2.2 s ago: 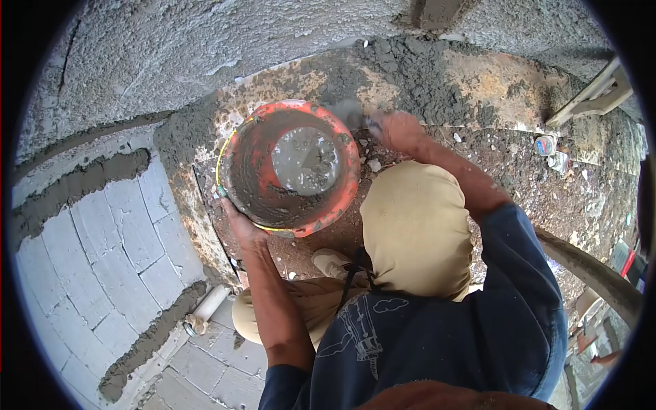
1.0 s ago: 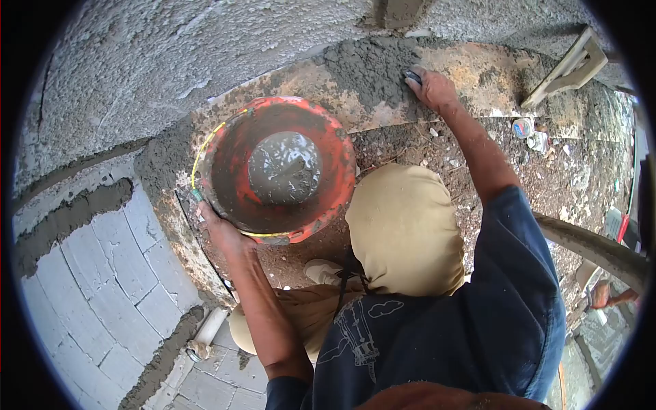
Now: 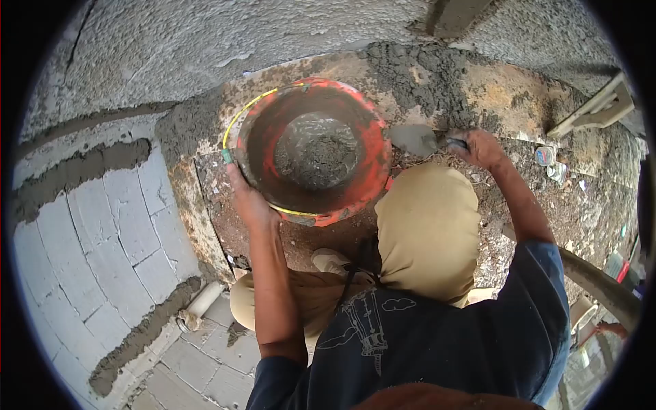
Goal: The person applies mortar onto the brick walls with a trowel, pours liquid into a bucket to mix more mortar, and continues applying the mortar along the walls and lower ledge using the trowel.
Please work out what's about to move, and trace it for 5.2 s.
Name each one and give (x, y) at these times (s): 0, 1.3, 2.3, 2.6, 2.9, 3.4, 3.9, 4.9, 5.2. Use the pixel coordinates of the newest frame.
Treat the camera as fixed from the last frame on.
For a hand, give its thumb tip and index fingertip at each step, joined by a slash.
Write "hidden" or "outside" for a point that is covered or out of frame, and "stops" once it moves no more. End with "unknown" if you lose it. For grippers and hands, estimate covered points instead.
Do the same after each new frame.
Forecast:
metal trowel with dark handle: (425, 140) (384, 106) (479, 101) (450, 88) (520, 113) (442, 149) (439, 91) (440, 102) (437, 76)
left hand: (229, 166)/(248, 148) (234, 170)/(252, 149) (234, 177)/(248, 156) (233, 173)/(249, 154) (231, 180)/(249, 159) (229, 177)/(243, 160) (232, 179)/(248, 162) (232, 172)/(249, 152) (233, 172)/(250, 151)
right hand: (452, 149)/(448, 139) (392, 99)/(388, 103) (463, 125)/(472, 121) (439, 116)/(451, 108) (499, 132)/(513, 131) (438, 191)/(440, 178) (434, 94)/(431, 99) (454, 110)/(450, 102) (448, 86)/(450, 77)

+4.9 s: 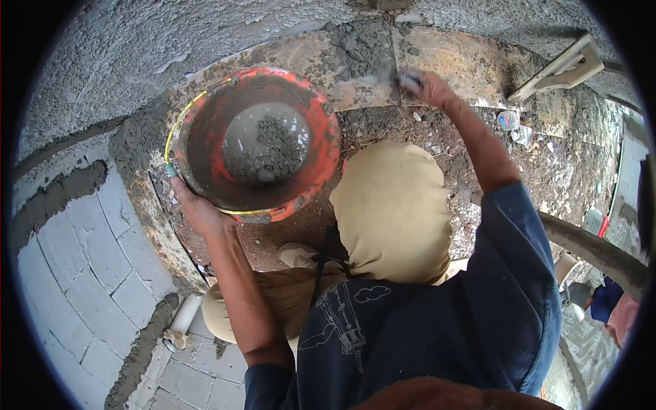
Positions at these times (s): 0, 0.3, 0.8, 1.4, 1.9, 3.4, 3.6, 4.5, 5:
orange bucket with yellow handle: (256, 145) (258, 143) (260, 140) (256, 147) (259, 142) (266, 144) (264, 145) (258, 150) (233, 164)
metal trowel with dark handle: (387, 76) (383, 50) (322, 83) (357, 75) (367, 44) (382, 87) (374, 56) (296, 106) (379, 58)
right hand: (403, 82)/(398, 75) (395, 58)/(396, 49) (376, 103)/(373, 84) (381, 83)/(374, 89) (380, 50)/(385, 39) (375, 113)/(383, 110) (363, 72)/(373, 71) (354, 109)/(342, 94) (409, 90)/(410, 81)

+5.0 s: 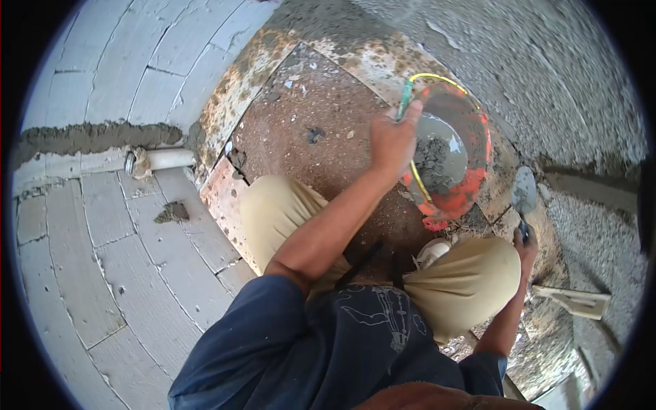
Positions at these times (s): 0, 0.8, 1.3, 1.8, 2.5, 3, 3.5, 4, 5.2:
orange bucket with yellow handle: (444, 154) (238, 97) (245, 111) (238, 91) (231, 119) stops
metal trowel with dark handle: (524, 199) (519, 71) (365, 44) (265, 79) (210, 137) (200, 134) (199, 129) (195, 124) (208, 125)
left hand: (411, 102)/(416, 116) (196, 122)/(212, 117) (195, 137)/(214, 128) (213, 92)/(224, 96) (220, 159)/(235, 156) (230, 160)/(243, 154) stops
right hand: (518, 230)/(521, 225) (545, 127)/(554, 119) (398, 52)/(403, 40) (276, 72)/(271, 72) (208, 124)/(214, 123) (197, 134)/(206, 130) (204, 122)/(202, 119) (200, 118)/(196, 113) (213, 114)/(219, 110)

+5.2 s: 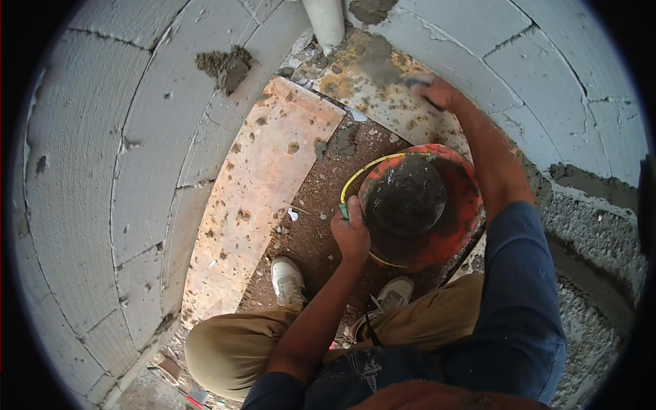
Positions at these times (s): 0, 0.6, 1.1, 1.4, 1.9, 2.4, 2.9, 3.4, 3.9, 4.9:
orange bucket with yellow handle: (417, 204) (417, 207) (410, 205) (410, 207) (420, 206) (447, 217) (460, 218) (466, 228) (458, 218) (464, 218)
metal trowel with dark handle: (392, 75) (460, 149) (366, 79) (380, 70) (420, 57) (497, 280) (497, 289) (518, 275) (452, 219) (466, 216)
left hand: (351, 198)/(361, 209) (349, 196)/(363, 206) (350, 195)/(362, 205) (351, 195)/(364, 207) (351, 194)/(363, 202) (398, 196)/(397, 182) (438, 189)/(421, 187) (445, 194)/(431, 192) (435, 185)/(423, 184) (446, 188)/(437, 200)
right hand: (410, 88)/(415, 90) (498, 189)/(495, 165) (387, 89)/(390, 84) (396, 85)/(404, 86) (437, 85)/(441, 77) (477, 307)/(487, 300) (490, 298)/(491, 297) (506, 295)/(513, 293) (462, 239)/(467, 228) (468, 234)/(474, 225)

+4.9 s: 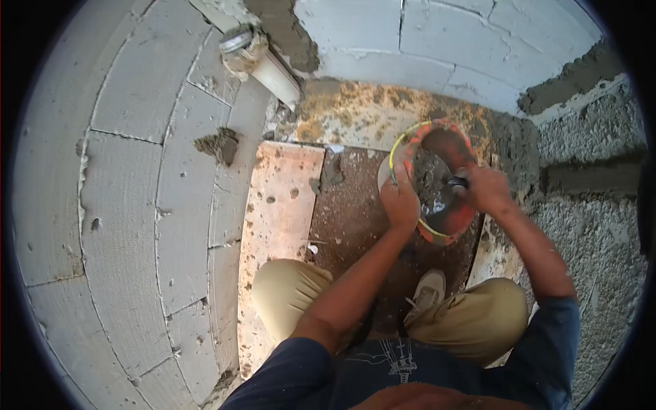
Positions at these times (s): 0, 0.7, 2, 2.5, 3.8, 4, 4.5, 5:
orange bucket with yellow handle: (434, 181) (439, 188) (435, 187) (433, 188) (436, 189) (435, 189) (432, 188) (407, 183)
metal trowel with dark handle: (444, 181) (441, 177) (421, 176) (436, 190) (427, 193) (454, 180) (448, 199) (430, 186)
left hand: (399, 163)/(408, 179) (398, 166)/(406, 176) (389, 165)/(395, 170) (386, 169)/(397, 175) (392, 167)/(401, 171) (395, 181)/(384, 174) (378, 174)/(382, 168) (389, 219)/(394, 212)
right hand: (453, 196)/(455, 186) (459, 186)/(450, 177) (439, 182)/(439, 178) (458, 194)/(452, 190) (444, 208)/(438, 195) (478, 206)/(472, 192) (467, 229)/(464, 218) (448, 206)/(447, 205)

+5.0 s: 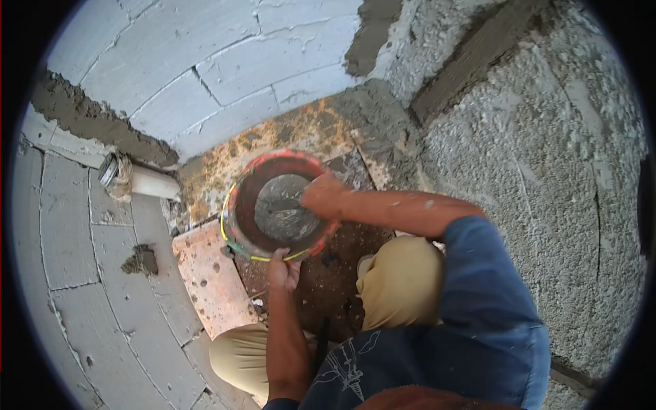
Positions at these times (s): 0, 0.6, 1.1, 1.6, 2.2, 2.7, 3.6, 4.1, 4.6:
orange bucket with yellow handle: (282, 207) (304, 200) (290, 207) (173, 309) hidden hidden hidden hidden hidden
metal trowel with dark handle: (293, 199) (315, 167) (306, 203) (170, 316) hidden hidden hidden hidden hidden
left hand: (284, 244)/(288, 236) (316, 239)/(306, 227) (286, 245)/(270, 231) outside/(175, 398) unknown
right hand: (319, 204)/(319, 203) (351, 185)/(345, 173) (351, 211)/(350, 202) outside/(276, 360) unknown

